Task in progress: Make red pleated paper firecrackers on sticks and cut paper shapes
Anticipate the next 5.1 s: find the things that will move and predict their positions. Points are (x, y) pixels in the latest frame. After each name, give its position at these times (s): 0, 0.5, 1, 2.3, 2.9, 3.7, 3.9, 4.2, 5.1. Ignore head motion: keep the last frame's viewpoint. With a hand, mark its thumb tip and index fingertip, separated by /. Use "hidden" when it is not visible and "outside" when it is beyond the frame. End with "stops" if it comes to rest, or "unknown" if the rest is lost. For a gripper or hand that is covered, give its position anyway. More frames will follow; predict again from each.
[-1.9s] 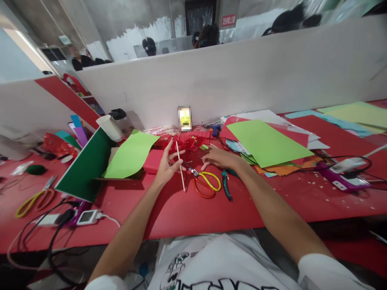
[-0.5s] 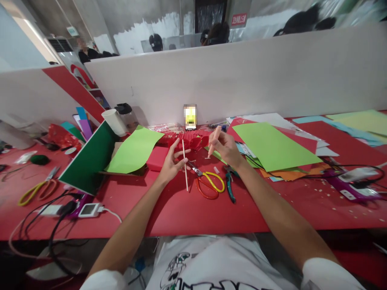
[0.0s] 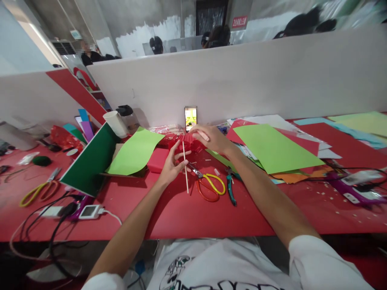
pink pen: (202, 134) (206, 141) (204, 137) (203, 134) (197, 141) stops
right hand: (192, 135)/(188, 135) (206, 148)/(205, 143) (207, 141)/(200, 138) (190, 138)/(189, 142) (187, 148)/(187, 152) stops

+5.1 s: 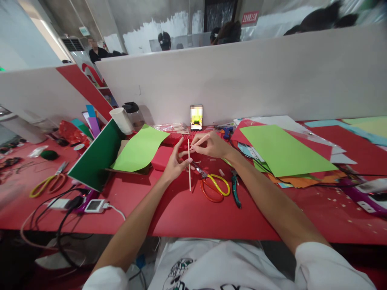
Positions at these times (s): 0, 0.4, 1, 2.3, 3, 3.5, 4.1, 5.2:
long wooden stick: (189, 165) (189, 165) (190, 165) (188, 166) (192, 157) (197, 160) (202, 162) (202, 158)
pink pen: (202, 140) (202, 140) (202, 140) (231, 143) (234, 145) (236, 146) (230, 149) (239, 141)
left hand: (193, 160)/(180, 136) (193, 159)/(181, 136) (193, 159)/(182, 137) (192, 160)/(181, 133) (197, 149)/(193, 142) (203, 150)/(200, 148) (212, 156)/(206, 156) (208, 153)/(203, 149)
right hand: (191, 147)/(192, 151) (192, 147)/(192, 151) (192, 147)/(192, 151) (220, 150)/(221, 148) (222, 171)/(217, 160) (228, 150)/(235, 148) (219, 150)/(219, 148) (229, 140)/(224, 143)

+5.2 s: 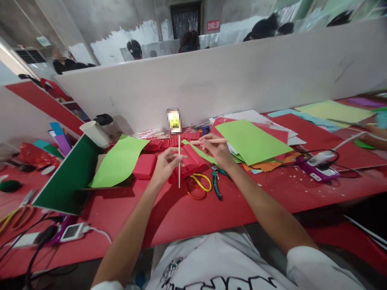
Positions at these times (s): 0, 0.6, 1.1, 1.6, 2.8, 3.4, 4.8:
long wooden stick: (180, 162) (174, 166) (174, 167) (175, 169) (178, 176) (176, 164) (191, 145)
teal-handled cutting pliers: (217, 179) (217, 179) (216, 180) (201, 158) (166, 169) hidden hidden
left hand: (184, 156)/(181, 153) (178, 156)/(174, 142) (177, 156)/(174, 145) (180, 159)/(178, 146) (186, 167)/(188, 152) (166, 149)/(159, 142) (185, 169)/(185, 163)
right hand: (200, 141)/(199, 144) (206, 165)/(210, 156) (214, 182)/(218, 172) (210, 151)/(206, 147) (193, 165)/(186, 160) (197, 151)/(189, 155) (193, 161)/(183, 152)

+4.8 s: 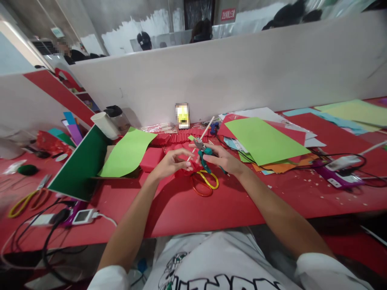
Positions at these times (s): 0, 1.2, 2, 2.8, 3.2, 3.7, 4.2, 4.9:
long wooden stick: (200, 139) (180, 126) (175, 127) (176, 127) (177, 128) (176, 128) (173, 129) (174, 132)
teal-handled cutting pliers: (206, 154) (196, 146) (188, 144) (189, 144) (188, 144) (188, 144) (186, 147) (186, 149)
left hand: (193, 164)/(193, 158) (179, 149)/(179, 139) (182, 152)/(179, 135) (181, 153)/(180, 136) (181, 153)/(180, 136) (181, 152)/(180, 136) (180, 155)/(182, 138) (176, 155)/(181, 141)
right hand: (202, 156)/(191, 147) (197, 151)/(196, 150) (189, 148)/(189, 150) (191, 149)/(191, 149) (190, 149)/(190, 148) (190, 149)/(188, 147) (187, 151)/(184, 149) (182, 152)/(183, 149)

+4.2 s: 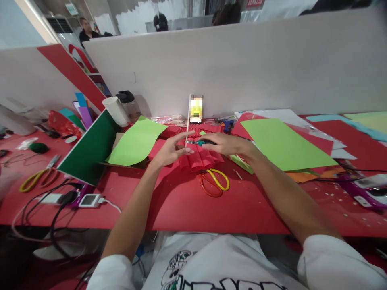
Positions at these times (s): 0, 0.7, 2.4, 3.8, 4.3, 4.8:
teal-handled cutting pliers: (200, 143) (199, 145) hidden (259, 179) stops
left hand: (193, 150)/(196, 133) (188, 149)/(195, 135) (195, 146)/(198, 138) (204, 151)/(201, 153) (204, 154)/(204, 153) (179, 165)/(201, 153)

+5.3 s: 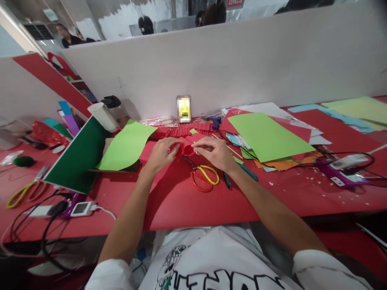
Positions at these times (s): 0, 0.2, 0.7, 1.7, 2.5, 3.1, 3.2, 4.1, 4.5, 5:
short wooden stick piece: (195, 146) (193, 146) (189, 148) (205, 196) (200, 199) (193, 148) (192, 148) hidden hidden hidden
left hand: (178, 146)/(184, 144) (179, 146)/(183, 145) (179, 146)/(183, 144) (177, 146)/(182, 144) (176, 146)/(180, 143) (177, 146)/(181, 144) (177, 146)/(181, 144) (178, 147)/(183, 145) (178, 147)/(183, 145) (176, 157)/(181, 155)
right hand: (194, 149)/(191, 149) (193, 149)/(189, 149) (190, 149)/(190, 152) (195, 154)/(192, 153) (200, 198)/(202, 198) (195, 150)/(189, 151) (194, 151)/(187, 150) (191, 156)/(186, 152) (189, 155)/(186, 151) (191, 153)/(190, 153)

